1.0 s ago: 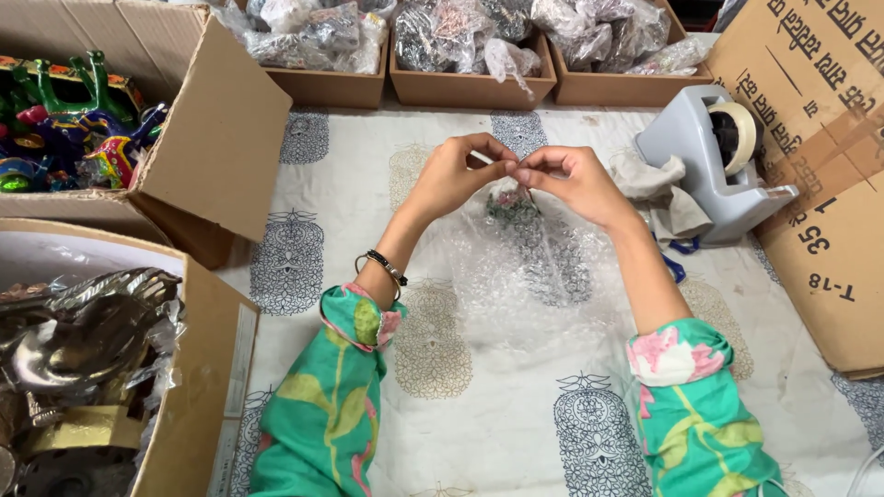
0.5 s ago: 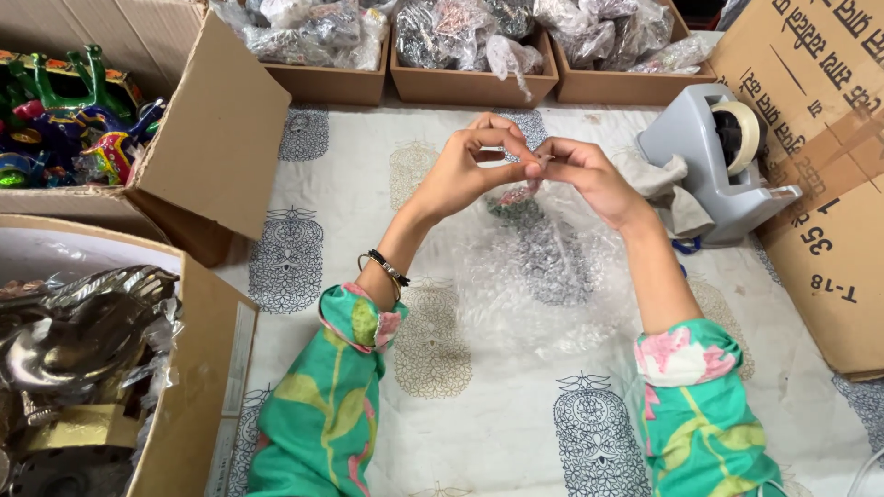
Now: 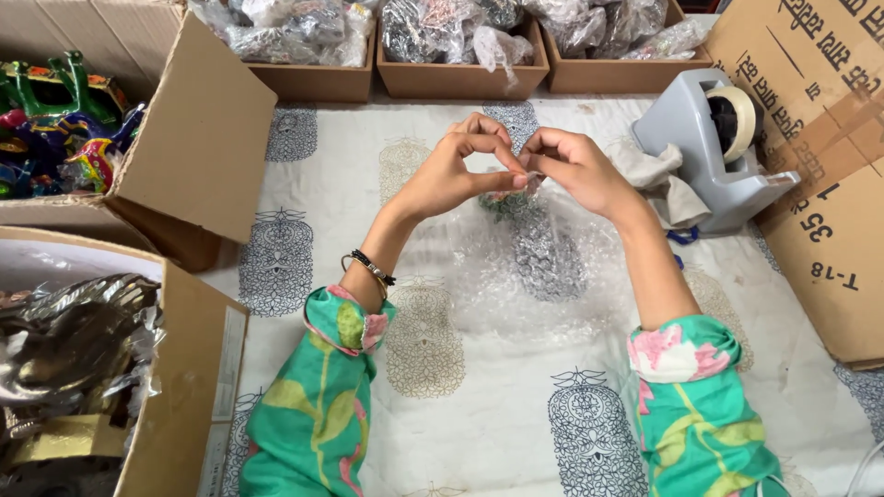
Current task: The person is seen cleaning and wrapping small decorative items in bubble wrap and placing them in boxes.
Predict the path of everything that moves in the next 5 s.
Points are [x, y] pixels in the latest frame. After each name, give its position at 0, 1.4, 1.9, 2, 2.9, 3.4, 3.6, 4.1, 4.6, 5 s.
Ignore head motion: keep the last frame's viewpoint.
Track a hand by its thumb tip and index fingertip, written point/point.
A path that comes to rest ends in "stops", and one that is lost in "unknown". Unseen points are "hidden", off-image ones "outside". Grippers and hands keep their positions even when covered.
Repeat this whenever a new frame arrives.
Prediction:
clear bubble wrap sheet: [536, 262] [540, 256] [546, 253] [548, 254] [560, 241] [561, 245] [557, 241] [556, 253] [551, 245] [543, 256]
small strip of clear tape: [533, 175] [503, 88] [481, 96] [484, 95] [512, 114] [474, 88] [491, 103] [485, 95] [477, 103] [472, 120]
left hand: [523, 186]/[516, 175] [503, 172]/[494, 97] [499, 175]/[481, 106] [500, 178]/[483, 105] [515, 174]/[507, 122] [495, 145]/[471, 103] [514, 163]/[482, 111] [509, 165]/[475, 111] [500, 169]/[471, 120] [485, 179]/[462, 130]
right hand: [530, 159]/[526, 163] [531, 161]/[530, 120] [528, 163]/[516, 145] [528, 160]/[516, 149] [564, 132]/[590, 108] [557, 132]/[578, 116] [552, 130]/[571, 116] [506, 167]/[531, 157] [555, 151]/[569, 145] [553, 160]/[563, 162]

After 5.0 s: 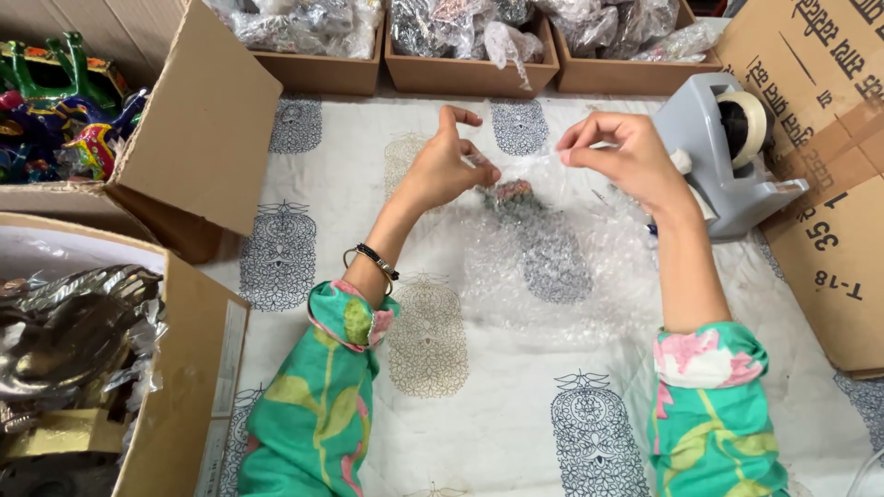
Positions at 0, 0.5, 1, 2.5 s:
clear bubble wrap sheet: [552, 254] [549, 260] [546, 254] [533, 266]
small strip of clear tape: [485, 112] [514, 82] [493, 84] [483, 82]
blue-handled scissors: [652, 231] [652, 231] [652, 231] [681, 262]
left hand: [496, 173]/[474, 122] [542, 172]/[501, 92] [523, 159]/[486, 100] [507, 149]/[476, 99]
right hand: [567, 156]/[578, 158] [549, 140]/[555, 144] [541, 166]/[540, 126] [695, 282]/[702, 246]

